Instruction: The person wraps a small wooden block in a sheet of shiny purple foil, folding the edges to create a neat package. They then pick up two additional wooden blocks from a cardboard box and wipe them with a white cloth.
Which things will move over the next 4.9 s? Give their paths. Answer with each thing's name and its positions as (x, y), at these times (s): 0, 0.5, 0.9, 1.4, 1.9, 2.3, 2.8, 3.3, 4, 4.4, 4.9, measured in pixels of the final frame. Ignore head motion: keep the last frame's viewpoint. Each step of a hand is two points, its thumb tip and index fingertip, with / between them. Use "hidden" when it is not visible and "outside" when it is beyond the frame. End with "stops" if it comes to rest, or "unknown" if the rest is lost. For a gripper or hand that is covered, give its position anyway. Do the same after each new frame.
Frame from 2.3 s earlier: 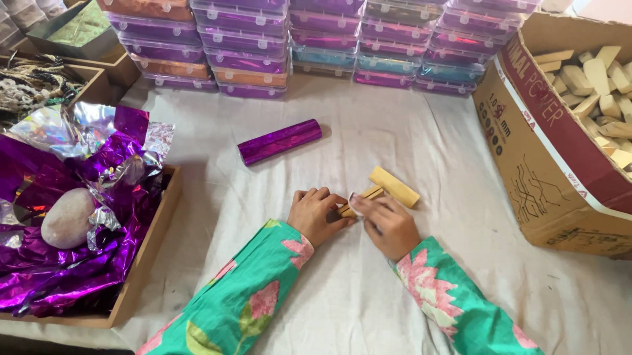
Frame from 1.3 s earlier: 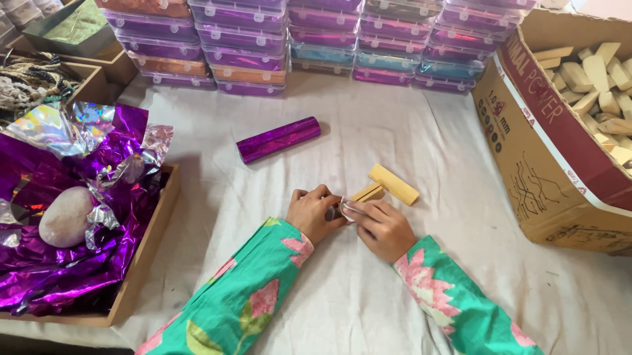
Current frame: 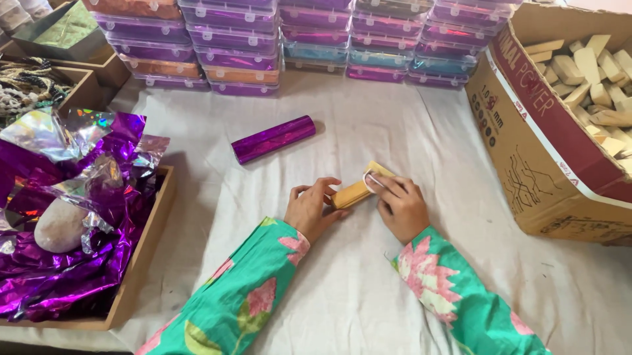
small white cloth: (372, 180) (369, 186) (343, 203) (349, 200) (353, 195) (366, 188) (348, 198) (365, 186) (348, 201) (370, 183) (367, 182)
left hand: (347, 215)/(338, 184) (346, 216)/(338, 181) (344, 216)/(339, 182) (346, 216)/(341, 192) (345, 215)/(342, 196) (342, 207)/(339, 197) (344, 202)/(336, 187) (336, 210)/(337, 193) (344, 212)/(339, 196) (342, 205)/(338, 188) (336, 209)/(333, 185)
right hand: (380, 202)/(367, 184) (379, 203)/(363, 187) (361, 220)/(346, 205) (363, 214)/(346, 198) (366, 211)/(350, 194) (375, 203)/(362, 188) (365, 212)/(348, 198) (373, 205)/(360, 186) (363, 215)/(348, 197) (379, 200)/(367, 180) (377, 201)/(364, 183)

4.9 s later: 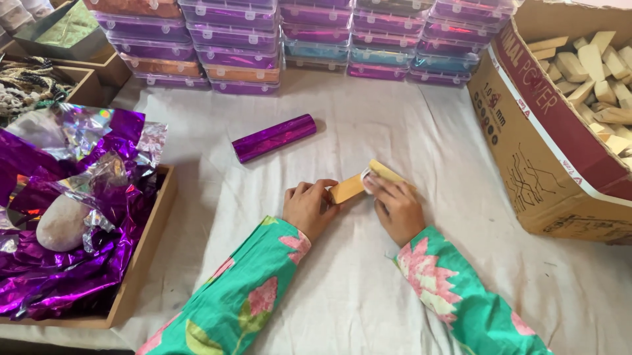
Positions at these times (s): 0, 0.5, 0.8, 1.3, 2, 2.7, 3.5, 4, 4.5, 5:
small white cloth: (368, 181) (371, 179) (346, 194) (346, 196) (373, 179) (363, 187) (358, 189) (351, 198) (352, 198) (365, 185)
left hand: (338, 208)/(335, 184) (340, 210)/(336, 192) (342, 209)/(336, 189) (348, 215)/(337, 191) (336, 208)/(334, 185) (338, 208)/(337, 191) (347, 211)/(339, 196) (349, 216)/(338, 198) (340, 206)/(338, 185) (335, 202)/(332, 186)
right hand: (378, 200)/(365, 182) (380, 199)/(367, 179) (363, 214)/(345, 197) (363, 215)/(346, 199) (379, 200)/(365, 182) (374, 206)/(357, 188) (369, 209)/(353, 191) (361, 214)/(346, 197) (365, 214)/(348, 196) (375, 203)/(363, 181)

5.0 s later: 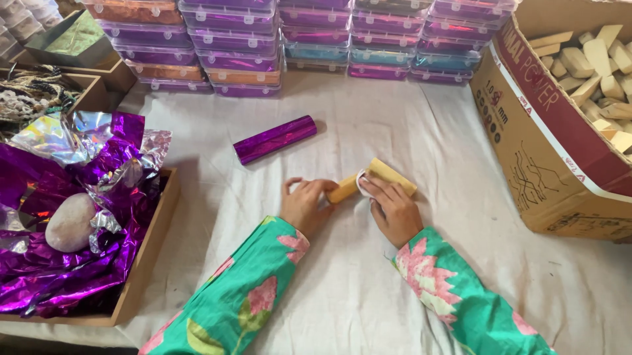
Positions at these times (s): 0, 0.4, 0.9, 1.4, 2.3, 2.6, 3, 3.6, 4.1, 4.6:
small white cloth: (364, 183) (363, 184) (363, 184) (354, 187) (349, 195) (369, 180) (350, 193) (371, 182) (371, 182) (381, 176)
left hand: (335, 202)/(331, 185) (343, 208)/(332, 183) (338, 205)/(331, 189) (340, 210)/(335, 180) (338, 211)/(337, 178) (340, 209)/(336, 178) (336, 211)/(337, 178) (343, 214)/(343, 170) (336, 212)/(336, 171) (333, 204)/(334, 176)
right hand: (375, 201)/(363, 180) (370, 206)/(356, 186) (372, 204)/(357, 184) (367, 209)/(350, 190) (365, 212)/(346, 193) (378, 201)/(363, 180) (365, 211)/(346, 193) (382, 197)/(369, 181) (382, 201)/(368, 184) (390, 194)/(378, 176)

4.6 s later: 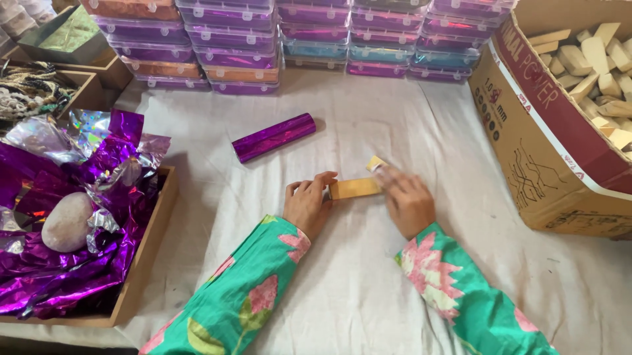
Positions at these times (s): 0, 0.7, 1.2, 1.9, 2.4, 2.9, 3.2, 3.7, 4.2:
single pale wooden block: (389, 173) (390, 174) (363, 188) (361, 187) (361, 183) (358, 182) stops
small white cloth: (381, 175) (449, 178) stops
left hand: (333, 202)/(333, 174) (337, 202)/(334, 177) (339, 204)/(331, 171) (339, 202)/(329, 179) (338, 200)/(329, 179) (336, 198)/(324, 172) (337, 200)/(324, 170) (332, 195)/(317, 169) (331, 194)/(318, 173)
right hand: (390, 192)/(378, 174) (395, 183)/(398, 166) (374, 201)/(369, 184) (372, 202)/(375, 180) (372, 201)/(377, 178) (378, 200)/(379, 174) stops

